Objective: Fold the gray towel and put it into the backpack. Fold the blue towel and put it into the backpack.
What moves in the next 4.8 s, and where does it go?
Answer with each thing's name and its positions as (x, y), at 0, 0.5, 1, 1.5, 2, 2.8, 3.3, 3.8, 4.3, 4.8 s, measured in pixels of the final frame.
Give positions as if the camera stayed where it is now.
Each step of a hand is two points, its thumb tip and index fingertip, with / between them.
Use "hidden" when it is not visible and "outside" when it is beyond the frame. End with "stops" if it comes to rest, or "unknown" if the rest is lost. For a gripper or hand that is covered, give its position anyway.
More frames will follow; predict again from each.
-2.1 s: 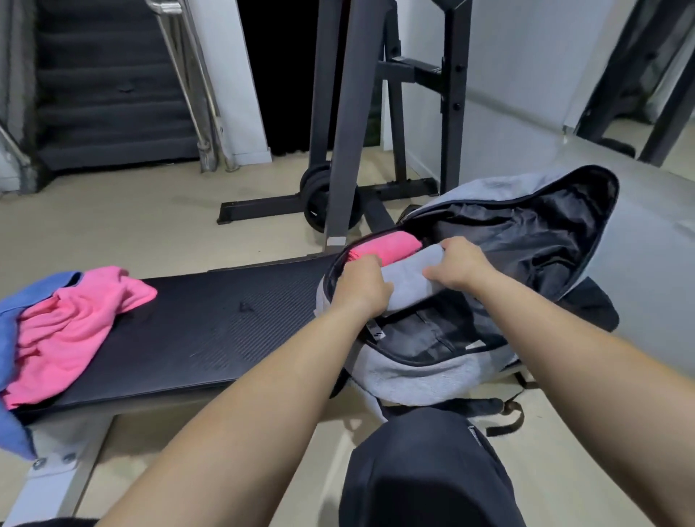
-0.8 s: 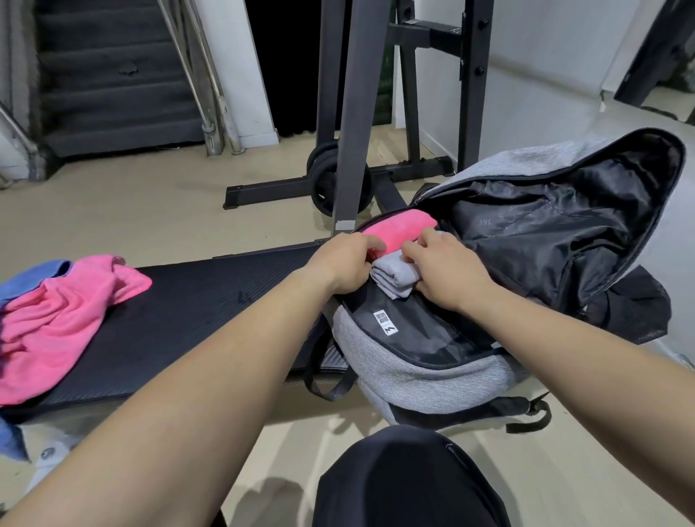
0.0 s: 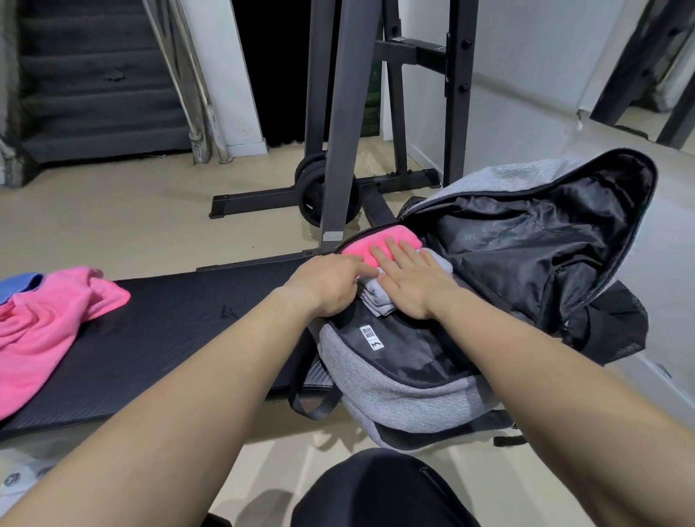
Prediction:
gray towel: (380, 291) (320, 304) stops
blue towel: (17, 286) (17, 286) (17, 286) outside outside outside outside outside (37, 263) (104, 286)
left hand: (348, 277)/(380, 269) (271, 270)/(288, 252) outside/(4, 325) outside outside outside outside outside outside (67, 209)/(75, 177)
right hand: (380, 273)/(374, 245) (332, 250)/(333, 226) (82, 340)/(97, 310) outside outside outside outside outside/(22, 60) (196, 201)/(209, 200) (38, 158)/(57, 181)

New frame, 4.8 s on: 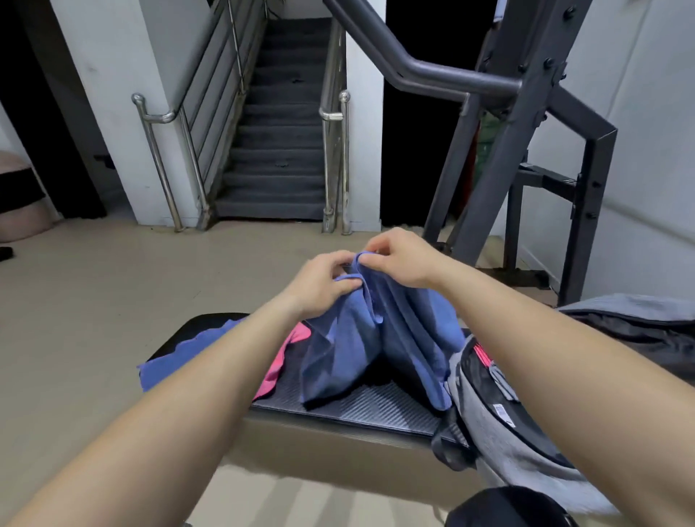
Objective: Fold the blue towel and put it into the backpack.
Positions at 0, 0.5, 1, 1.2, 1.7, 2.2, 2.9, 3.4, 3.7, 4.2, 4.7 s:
blue towel: (380, 331) (347, 342) (354, 328) (366, 339) (358, 381) (362, 384) (361, 386) (367, 383) (375, 382) (390, 354) (385, 365)
left hand: (358, 284)/(364, 267) (324, 260)/(325, 261) (302, 251)/(306, 253) (303, 297)/(297, 288) (334, 344)/(328, 356) (339, 362)/(356, 355) (365, 358)/(339, 366) (366, 358)/(335, 369) (365, 359)/(346, 362) (376, 369)/(370, 379) (349, 364)/(342, 358)
right hand: (360, 259)/(369, 273) (390, 279)/(397, 286) (410, 297)/(419, 304) (432, 299)/(445, 311) (372, 359)/(369, 362) (360, 359)/(365, 357) (372, 370)/(367, 355) (371, 364)/(369, 353) (390, 354)/(380, 344) (407, 263)/(384, 258) (398, 270)/(375, 274)

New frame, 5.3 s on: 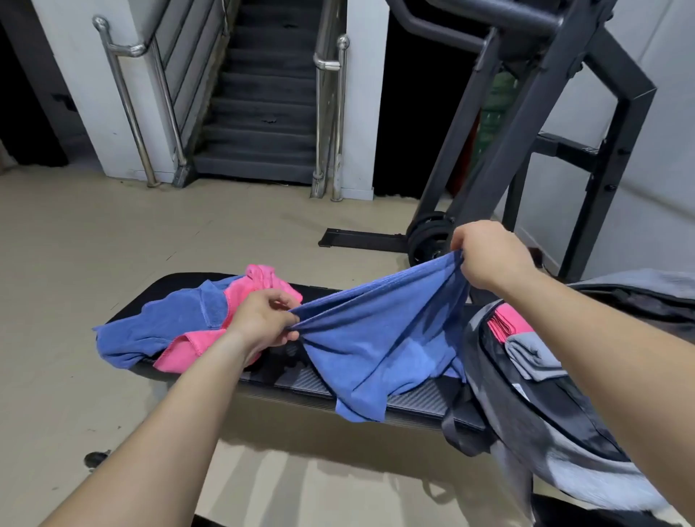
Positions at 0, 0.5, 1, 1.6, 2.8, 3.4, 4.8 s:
blue towel: (386, 337) (385, 344) (386, 310) (389, 265) (364, 326) (363, 353) (349, 354)
left hand: (292, 320)/(297, 313) (316, 340)/(310, 325) (297, 229)/(301, 238) (250, 153)/(253, 173) (297, 245)/(297, 252) (282, 348)/(281, 353) (423, 368)/(413, 372)
right hand: (481, 259)/(456, 251) (483, 276)/(458, 269) (519, 248)/(494, 236) (543, 165)/(525, 178) (447, 264)/(439, 268) (446, 345)/(435, 333) (435, 387)/(431, 344)

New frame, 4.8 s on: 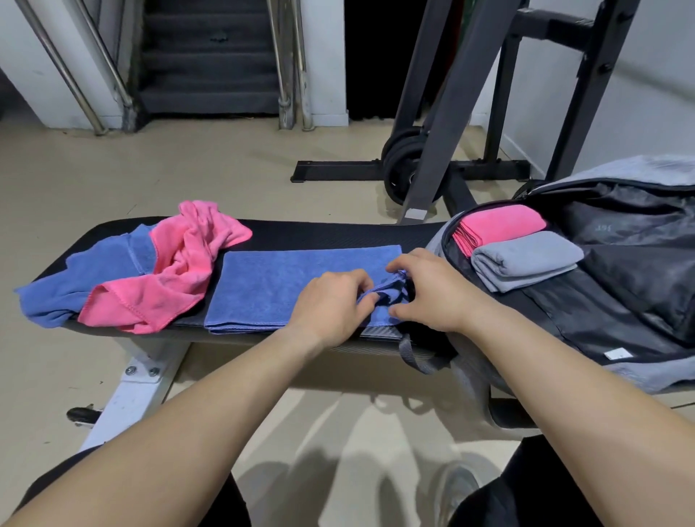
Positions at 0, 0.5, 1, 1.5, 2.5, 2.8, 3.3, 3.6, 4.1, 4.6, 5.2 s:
blue towel: (295, 286) (295, 287) (302, 286) (309, 288) (301, 289) (304, 287) (279, 286) (265, 274) (319, 284) (320, 286) (315, 280)
left hand: (376, 292)/(366, 298) (378, 296)/(378, 297) (381, 316)/(389, 317) (278, 282)/(264, 256) (227, 292)/(228, 272) (229, 287)/(241, 266) (210, 263)/(218, 246) (215, 231)/(224, 201) (306, 246)/(312, 218) (334, 239)/(336, 228) (296, 270)/(293, 244)
right hand: (390, 311)/(387, 265) (416, 291)/(390, 280) (425, 300)/(399, 309) (327, 278)/(342, 242) (318, 298)/(316, 264) (315, 304)/(314, 265) (292, 302)/(289, 264) (261, 301)/(262, 264) (351, 289)/(345, 259) (363, 277)/(346, 281) (341, 275)/(358, 274)

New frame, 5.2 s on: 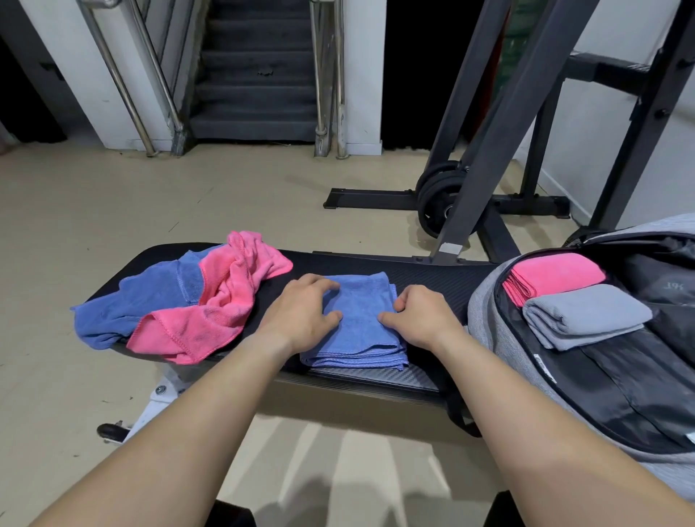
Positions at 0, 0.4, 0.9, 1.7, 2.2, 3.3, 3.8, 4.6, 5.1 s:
blue towel: (356, 321) (357, 322) (354, 325) (343, 331) (347, 328) (341, 326) (340, 333) (345, 349) (351, 346)
left hand: (338, 310)/(336, 281) (337, 299)/(335, 275) (349, 313)/(338, 282) (322, 310)/(320, 285) (322, 299)/(323, 287) (305, 304)/(302, 290) (297, 323)/(298, 311) (337, 388)/(330, 325) (339, 369)/(338, 318)
right hand: (384, 318)/(401, 318) (388, 313)/(398, 310) (360, 312)/(363, 284) (358, 318)/(368, 299) (359, 317)/(364, 269) (371, 305)/(374, 292) (379, 316)/(374, 303) (358, 341)/(378, 344) (357, 348)/(346, 306)

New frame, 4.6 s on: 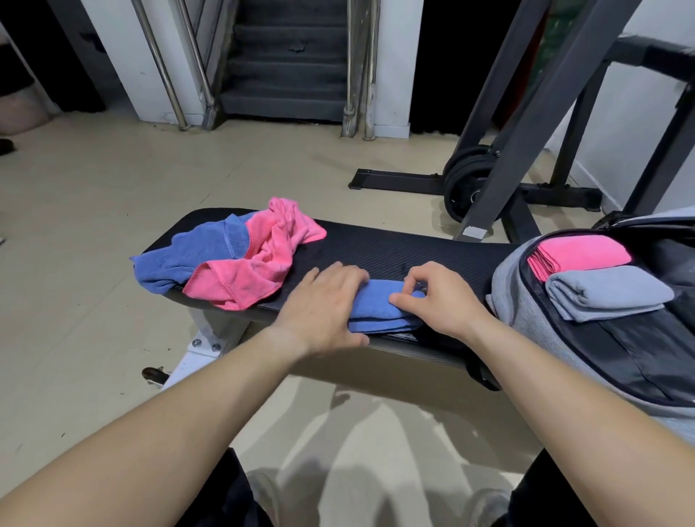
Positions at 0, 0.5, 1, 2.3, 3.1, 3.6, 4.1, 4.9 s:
blue towel: (377, 305) (381, 305) (371, 307) (373, 316) (460, 291) (674, 317) (641, 342) (633, 334)
left hand: (368, 338)/(364, 283) (370, 324)/(370, 279) (362, 272)/(362, 275) (364, 284)/(357, 271) (454, 291)/(430, 272) (637, 310)/(624, 283) (638, 315)/(627, 276) (627, 325)/(610, 303)
right hand: (390, 299)/(408, 303) (388, 305)/(379, 268) (380, 309)/(385, 272) (377, 286)/(375, 266) (474, 308)/(492, 274) outside (660, 314)/(655, 299) (638, 326)/(671, 304)

